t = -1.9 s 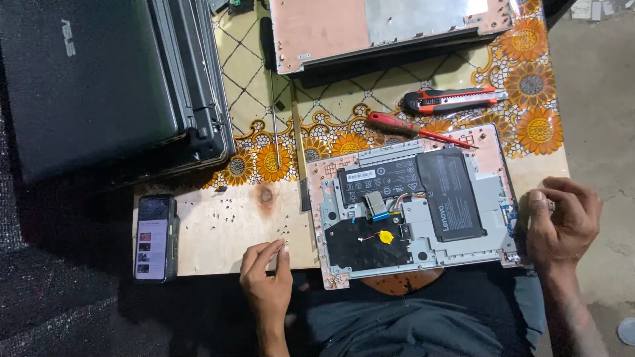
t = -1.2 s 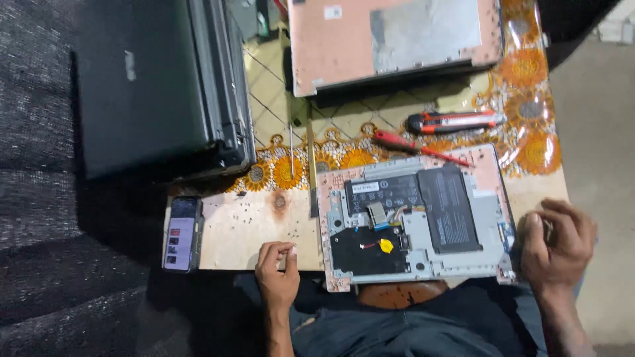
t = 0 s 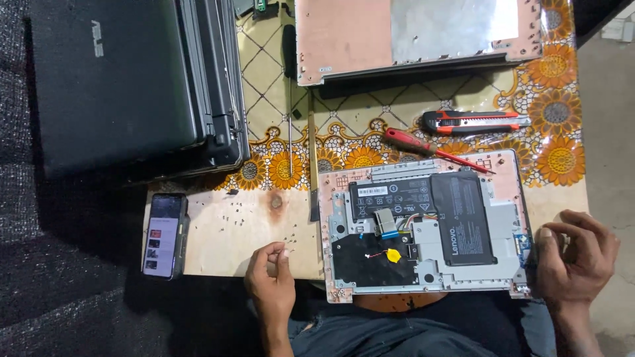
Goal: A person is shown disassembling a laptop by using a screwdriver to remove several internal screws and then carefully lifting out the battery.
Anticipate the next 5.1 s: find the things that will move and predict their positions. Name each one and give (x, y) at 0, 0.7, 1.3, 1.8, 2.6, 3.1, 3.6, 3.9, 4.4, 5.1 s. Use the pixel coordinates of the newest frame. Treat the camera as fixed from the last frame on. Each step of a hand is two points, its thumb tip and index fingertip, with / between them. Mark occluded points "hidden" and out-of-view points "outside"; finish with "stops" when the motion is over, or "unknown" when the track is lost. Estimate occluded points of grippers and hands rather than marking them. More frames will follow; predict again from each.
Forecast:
red-handled screwdriver: (434, 151) (434, 151) (434, 151) (434, 151) (428, 144) (429, 194) (376, 211) (373, 212) (370, 216) (343, 215)
left hand: (283, 252)/(284, 246) (284, 252)/(282, 248) (346, 238)/(350, 229) (345, 235)/(349, 228) (344, 230)/(346, 227) (336, 239)/(343, 229) (350, 239)/(348, 228) (351, 238)/(349, 227) (351, 238)/(348, 228) (342, 237)/(344, 225)
right hand: (548, 232)/(549, 227) (548, 230)/(549, 227) (548, 230)/(551, 226) (547, 230)/(549, 226) (424, 156)/(428, 145) (414, 210)/(421, 186) (368, 231)/(375, 202) (362, 230)/(372, 203) (355, 229)/(363, 204) (343, 247)/(322, 228)

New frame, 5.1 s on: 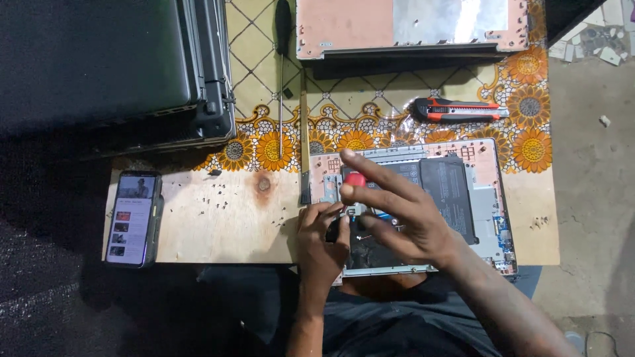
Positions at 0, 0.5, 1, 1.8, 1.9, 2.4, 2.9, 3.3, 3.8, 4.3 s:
red-handled screwdriver: (352, 188) (349, 210) (351, 210) (360, 210) (364, 211) (363, 207) (340, 223) (411, 214) (460, 206) (462, 235)
left hand: (343, 215)/(344, 204) (343, 218)/(350, 207) (345, 222)/(351, 210) (344, 226)/(350, 206) (344, 226)/(350, 206) (344, 224)/(351, 209) (346, 223)/(349, 220) (264, 226)/(264, 210) (276, 224)/(279, 219) (325, 236)/(330, 229)
right hand: (360, 216)/(340, 195) (341, 230)/(348, 222) (340, 224)/(345, 225) (350, 224)/(352, 224) (347, 225)/(363, 225) (354, 225)/(354, 223) (327, 238)/(339, 237) (402, 232)/(432, 217) (452, 223)/(516, 214) (476, 254)/(545, 237)

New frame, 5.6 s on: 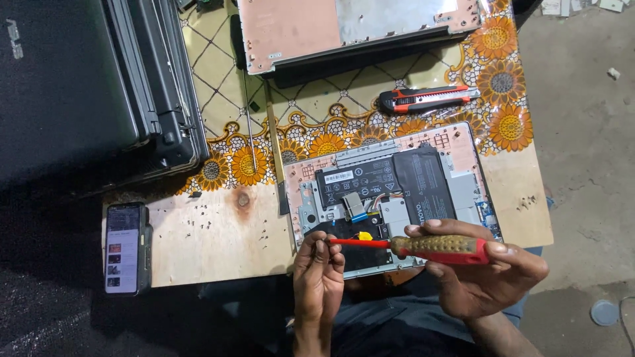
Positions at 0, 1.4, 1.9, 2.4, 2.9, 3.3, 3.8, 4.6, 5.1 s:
red-handled screwdriver: (412, 247) (483, 245) (484, 222) (486, 213) (512, 226) (525, 238) (537, 237) (540, 247) (543, 242)
left hand: (321, 246)/(323, 235) (365, 247)/(364, 232) (394, 229)/(382, 199) (392, 231)/(385, 206) (393, 244)/(389, 200) stops
right hand: (430, 265)/(490, 252) (505, 259)/(583, 263) (494, 232)/(563, 232) (501, 222)/(564, 221) (530, 238)/(606, 237) (548, 251)/(625, 252) (562, 248)/outside (565, 261)/outside (570, 255)/outside

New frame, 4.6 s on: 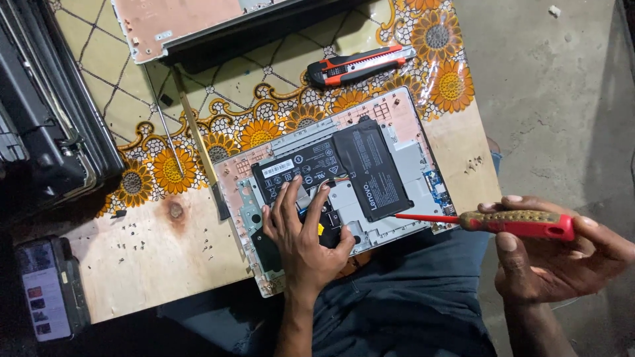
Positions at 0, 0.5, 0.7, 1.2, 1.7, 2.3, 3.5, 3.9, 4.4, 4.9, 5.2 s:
red-handled screwdriver: (480, 221) (483, 216) (482, 217) (481, 215) (482, 214) (500, 207) (461, 227) (445, 226) (474, 202) (458, 180) (456, 184)
left hand: (343, 229)/(328, 188) (343, 228)/(329, 189) (344, 229)/(328, 189) (344, 230)/(328, 189) (344, 230)/(328, 189) (344, 230)/(328, 190) (363, 241)/(353, 221) (356, 238)/(355, 230) (325, 243)/(324, 240) (171, 270)/(164, 265) (171, 269)/(169, 259)
right hand: (504, 233)/(581, 227) (509, 226)/(584, 223) (505, 227)/(583, 222) (504, 226)/(582, 220) (507, 223)/(588, 220) (528, 217)/(608, 214) (490, 237)/(556, 222) (473, 233)/(533, 214) (512, 205)/(566, 191) (497, 179)/(510, 162) (491, 185)/(509, 162)

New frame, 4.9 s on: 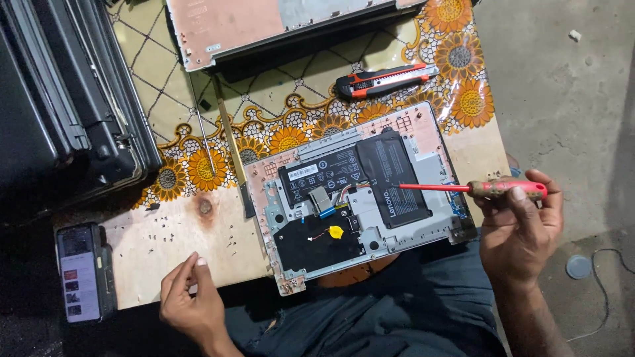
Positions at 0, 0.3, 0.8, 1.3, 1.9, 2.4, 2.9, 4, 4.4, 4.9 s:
red-handled screwdriver: (478, 189) (477, 193) (474, 194) (470, 192) (462, 190) (463, 192) (465, 191) (462, 195) (466, 197) (467, 197)
left hand: (199, 261)/(193, 256) (198, 261)/(197, 250) (198, 261)/(199, 254) (205, 264)/(206, 260) (224, 260)/(221, 256) (238, 261)/(222, 240) (234, 239)/(225, 228) (226, 233)/(231, 222) (222, 212)/(223, 202) (226, 224)/(228, 213)
right hand: (517, 190)/(531, 174) (512, 195)/(530, 174) (511, 197)/(528, 177) (503, 194)/(521, 176) (493, 191)/(510, 175) (496, 192)/(513, 177) (496, 191)/(514, 175) (493, 196)/(512, 179) (498, 199)/(517, 182) (499, 199)/(518, 181)

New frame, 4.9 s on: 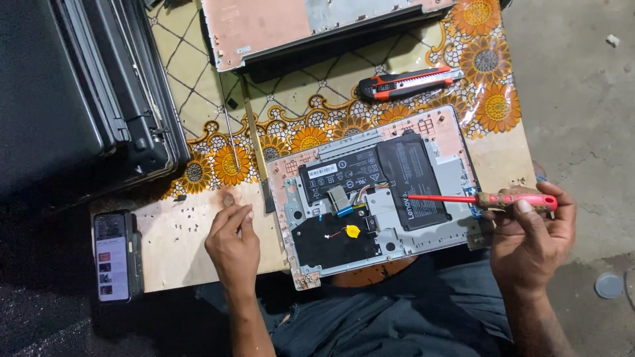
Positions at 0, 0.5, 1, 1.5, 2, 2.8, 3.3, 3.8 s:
red-handled screwdriver: (488, 200) (490, 198) (520, 213) (480, 242) (469, 236) (434, 237) (428, 243) (462, 249)
left hand: (247, 215)/(249, 205) (245, 223)/(245, 209) (258, 231)/(257, 220) (408, 243)/(403, 223) (408, 244)/(406, 223) (409, 240)/(405, 220) (407, 233)/(414, 219) (404, 230)/(405, 220)
right hand: (522, 203)/(543, 186) (524, 202)/(547, 183) (559, 218)/(620, 203) (486, 258)/(547, 244) (476, 251)/(530, 236) (442, 264)/(453, 237) (461, 269)/(466, 299) (420, 242)/(425, 229)

